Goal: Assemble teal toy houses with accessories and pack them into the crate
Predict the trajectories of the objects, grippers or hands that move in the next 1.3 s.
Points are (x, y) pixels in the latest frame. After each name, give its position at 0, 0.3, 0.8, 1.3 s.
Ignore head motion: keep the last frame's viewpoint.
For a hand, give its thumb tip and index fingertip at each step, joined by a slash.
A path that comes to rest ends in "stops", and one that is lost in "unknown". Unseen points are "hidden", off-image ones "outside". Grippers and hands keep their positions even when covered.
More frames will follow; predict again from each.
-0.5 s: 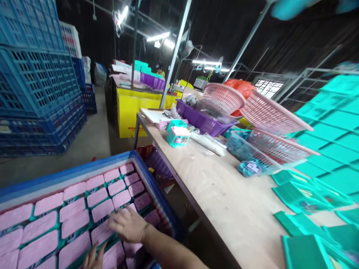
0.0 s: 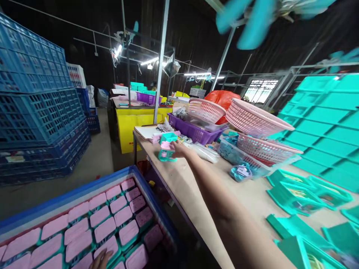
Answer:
teal toy house with pink roof: (167, 151) (160, 159) (109, 258) outside
right hand: (175, 157)/(171, 144) (169, 167)/(168, 151) outside/(111, 220) outside/(109, 250)

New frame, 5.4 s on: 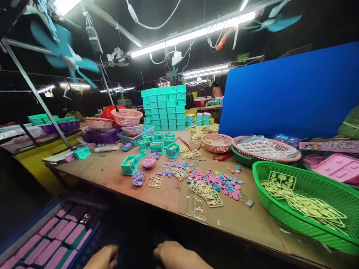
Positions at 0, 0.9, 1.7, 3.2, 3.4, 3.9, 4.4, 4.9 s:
open teal toy house with yellow parts: (130, 165) (121, 170) (108, 156) (102, 153) stops
open teal toy house with yellow parts: (144, 145) (144, 145) (144, 147) (115, 150) (115, 150) (115, 150) (116, 152) (116, 153)
open teal toy house with yellow parts: (157, 147) (157, 147) (157, 147) (157, 149) (154, 146) (106, 163) (100, 164) (102, 160)
flat teal plastic panel: (139, 156) (139, 156) (139, 156) (139, 156) (138, 160) (130, 172) stops
left hand: (121, 251)/(124, 247) (119, 171)/(114, 168) (105, 157)/(100, 153) (130, 158)/(128, 151) (135, 168)/(138, 157) (107, 166)/(97, 161) (95, 166)/(88, 162) (103, 162)/(90, 160)
right hand: outside/(155, 267) (143, 175)/(141, 176) (148, 146)/(147, 147) (161, 150)/(159, 145) (156, 148)/(155, 141) (112, 165)/(105, 157) (121, 154)/(117, 148) (120, 152)/(119, 148)

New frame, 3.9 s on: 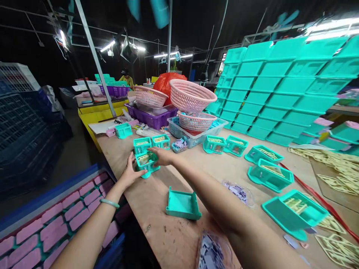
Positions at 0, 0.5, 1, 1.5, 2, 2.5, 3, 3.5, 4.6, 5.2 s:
open teal toy house with yellow parts: (147, 162) (138, 155) (141, 148) (139, 146) stops
open teal toy house with yellow parts: (214, 144) (214, 144) (214, 144) (213, 146) (173, 159) (158, 150) stops
open teal toy house with yellow parts: (236, 146) (236, 146) (236, 146) (236, 146) (236, 146) (234, 143) (193, 158) (180, 165) (179, 147) (177, 151)
small clear tub of blue pieces: (179, 146) (179, 146) (179, 146) (179, 146) (179, 146) (179, 146) (179, 146) (179, 145) (212, 152) (210, 152)
left hand: (148, 170)/(135, 153) (132, 158)/(125, 147) (142, 153)/(128, 144) (144, 176)/(134, 162) (146, 175)/(135, 164) (146, 172)/(134, 164) (146, 175)/(135, 165) (181, 168)/(179, 152) (188, 156)/(190, 147) (211, 155)/(211, 149)
right hand: (154, 170)/(147, 150) (167, 150)/(164, 139) (168, 147)/(166, 140) (220, 148)/(219, 149) (179, 160)/(179, 161) (231, 147)/(231, 142) (203, 161)/(202, 160) (188, 147)/(186, 146) (231, 165)/(227, 164) (216, 151)/(215, 151)

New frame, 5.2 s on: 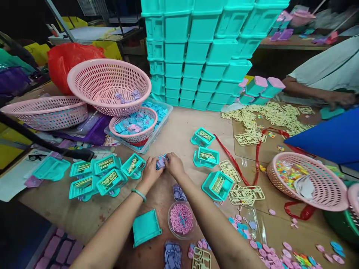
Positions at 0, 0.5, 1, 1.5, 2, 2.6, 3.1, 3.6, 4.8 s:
handful of lilac plastic pieces: (161, 162) (161, 182) (162, 177) (149, 182) (143, 181) (148, 180) (146, 169) (121, 127) (105, 76)
left hand: (162, 167)/(160, 162) (158, 175)/(161, 175) (159, 172)/(163, 172) (150, 174)/(155, 173) (141, 171)/(149, 169) (145, 172)/(152, 169) (144, 157)/(148, 155) (115, 119)/(120, 113) (85, 65)/(89, 64)
right hand: (166, 159)/(165, 158) (172, 168)/(165, 163) (167, 174)/(162, 171) (164, 166)/(166, 164) (163, 168)/(163, 167) (168, 161)/(167, 163) (153, 163)/(151, 158) (125, 113)/(126, 112) (172, 145)/(173, 145)

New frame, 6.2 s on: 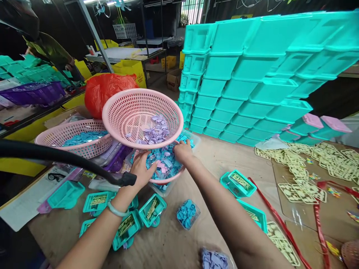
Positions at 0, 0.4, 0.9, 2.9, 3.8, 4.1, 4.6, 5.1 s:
large pink basket with lilac pieces: (143, 118) (143, 118) (143, 112) stops
small clear tub of pink pieces: (161, 167) (161, 167) (161, 167) (161, 167) (161, 167) (161, 167) (161, 164) (181, 158)
left hand: (155, 161)/(153, 153) (158, 155)/(156, 152) (125, 122)/(128, 127) (118, 120)/(123, 124) (118, 120)/(122, 124) (119, 121)/(123, 127) (139, 164)/(142, 158) (142, 168)/(144, 163)
right hand: (176, 152)/(173, 154) (174, 152)/(172, 153) (173, 152)/(171, 153) (169, 153)/(168, 150) (165, 148)/(161, 147) (171, 142)/(171, 143) (168, 160)/(169, 161) (189, 157)/(189, 158)

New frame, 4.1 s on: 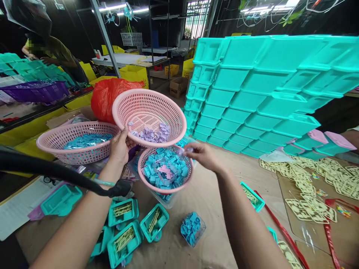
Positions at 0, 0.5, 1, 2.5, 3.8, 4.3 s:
small clear tub of blue pieces: (192, 229) (192, 229) (192, 229) (196, 225) (193, 204) (109, 144)
small clear tub of pink pieces: (165, 171) (166, 171) (188, 167) (221, 215) hidden hidden
left hand: (127, 125)/(130, 131) (144, 171)/(147, 165) (146, 175)/(148, 169) (204, 228)/(200, 209) unknown
right hand: (179, 150)/(178, 150) (174, 168)/(175, 169) (198, 166)/(197, 167) (233, 223)/(230, 224) (212, 197)/(186, 188) (116, 126)/(98, 134)

